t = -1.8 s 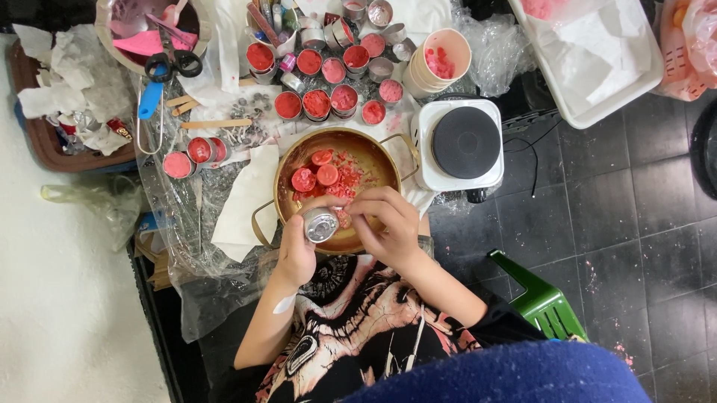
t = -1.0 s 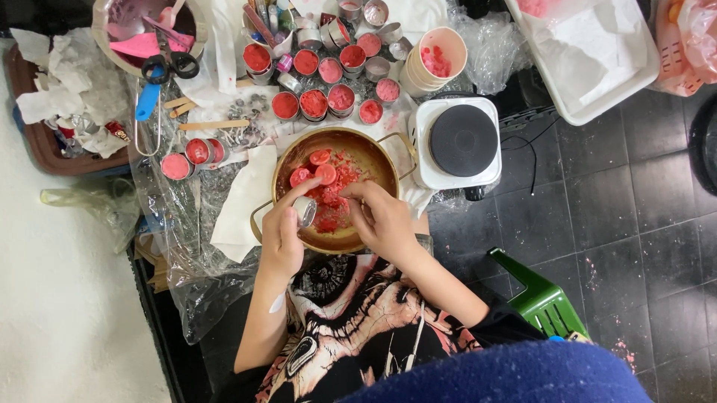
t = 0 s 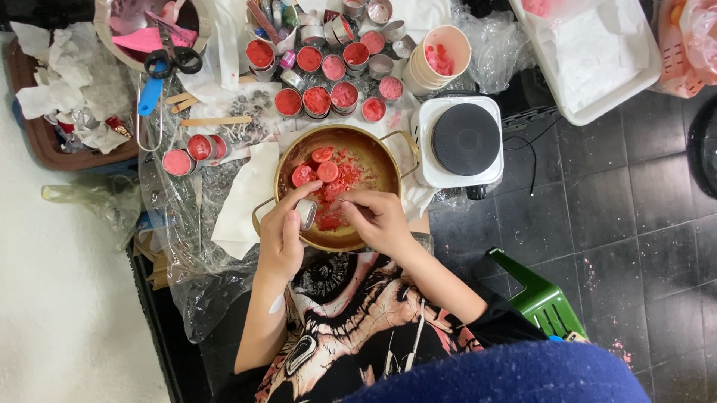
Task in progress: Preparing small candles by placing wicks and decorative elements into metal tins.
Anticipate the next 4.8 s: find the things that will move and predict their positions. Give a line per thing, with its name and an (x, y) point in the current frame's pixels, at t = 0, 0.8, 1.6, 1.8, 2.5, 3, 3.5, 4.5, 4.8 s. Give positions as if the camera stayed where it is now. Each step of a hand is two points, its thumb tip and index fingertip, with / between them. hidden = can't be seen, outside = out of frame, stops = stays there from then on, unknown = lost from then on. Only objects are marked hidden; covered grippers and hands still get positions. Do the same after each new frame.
small metal tin with red wax: (305, 214) (325, 210) (324, 210) (321, 206) (334, 214) (359, 205) (489, 145) (486, 137) (486, 137)
left hand: (293, 207)/(313, 185) (340, 218)/(310, 174) (322, 208)/(323, 186) (322, 208)/(318, 183) (328, 221)/(330, 187) (351, 229)/(335, 179) (310, 210)/(302, 191) (216, 168)/(182, 148) (217, 158)/(181, 140)
right hand: (344, 205)/(337, 201) (336, 224)/(325, 190) (334, 226)/(333, 196) (345, 210)/(341, 198) (331, 224)/(331, 181) (363, 216)/(347, 174) (479, 161)/(504, 132) (351, 201)/(348, 191) (341, 213)/(351, 201)

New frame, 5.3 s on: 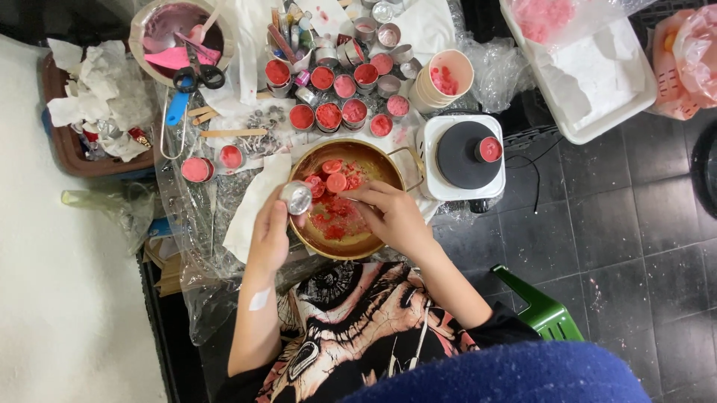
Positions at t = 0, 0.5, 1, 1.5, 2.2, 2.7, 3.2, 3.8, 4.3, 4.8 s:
small metal tin with red wax: (296, 198) (346, 203) (364, 192) (353, 195) (343, 219) (342, 218) (356, 221) (474, 143) hidden hidden
white paper tissue: (254, 204) (254, 204) (254, 204) (251, 192) (334, 214) (329, 205) (305, 226) hidden hidden hidden
left hand: (282, 201)/(304, 187) (342, 219)/(339, 186) (303, 207)/(295, 190) (247, 210)/(233, 208) (324, 216)/(327, 198) (322, 216)/(325, 207) (285, 221)/(284, 210) (267, 201)/(268, 183) (305, 139)/(298, 111) (347, 60)/(341, 44)
right hand: (352, 209)/(345, 195) (342, 225)/(350, 183) (361, 210)/(367, 176) (355, 215)/(353, 180) (339, 233)/(339, 203) (334, 234)/(337, 204) (355, 237)/(353, 208) (454, 158)/(464, 126) outside outside

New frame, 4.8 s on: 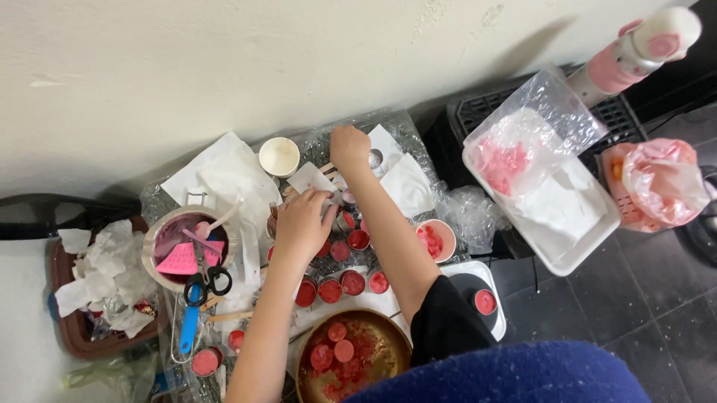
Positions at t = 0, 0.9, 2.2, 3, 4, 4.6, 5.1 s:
small silver metal tin: hidden hidden (307, 254) (323, 326) stops
left hand: (335, 208)/(329, 196) (291, 269)/(292, 255) (308, 305)/(296, 276) (338, 335)/(320, 309) (333, 326)/(328, 312) (332, 325)/(322, 316) (332, 324)/(321, 312)
right hand: (342, 144)/(341, 143) (333, 272)/(328, 264) (319, 262)/(322, 254) (358, 316)/(350, 305) (347, 324)/(345, 318) stops

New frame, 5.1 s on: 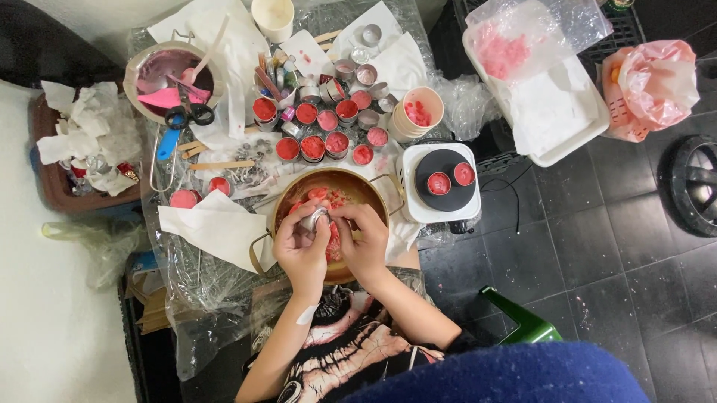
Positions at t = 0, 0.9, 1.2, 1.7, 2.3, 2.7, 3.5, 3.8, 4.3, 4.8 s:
small silver metal tin: (315, 219) (320, 225) (317, 222) (312, 223) (321, 234) (323, 238) (326, 243) (324, 238) (304, 226) (321, 211)
left hand: (324, 220)/(313, 207) (323, 225)/(317, 212) (320, 223)/(314, 207) (318, 227)/(314, 207) (331, 240)/(330, 219) (333, 242)/(331, 224) (338, 248)/(335, 228) (336, 247)/(328, 212) (320, 229)/(302, 194) (319, 220)/(321, 201)
right hand: (337, 217)/(335, 210) (356, 205)/(351, 195) (355, 209)/(343, 197) (337, 220)/(332, 212) (343, 240)/(342, 232) (342, 235)/(341, 229) (349, 238)/(344, 234) (352, 232)/(349, 227) (346, 232)/(344, 223) (328, 223)/(329, 218)

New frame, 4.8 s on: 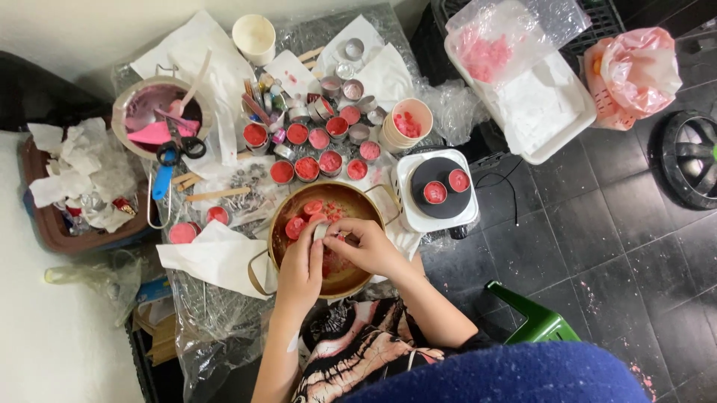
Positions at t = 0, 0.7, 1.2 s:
left hand: (319, 241)/(320, 221) (343, 256)/(333, 227) (338, 250)/(329, 231)
right hand: (328, 243)/(329, 237) (362, 83)/(360, 85) (316, 183)/(310, 174)

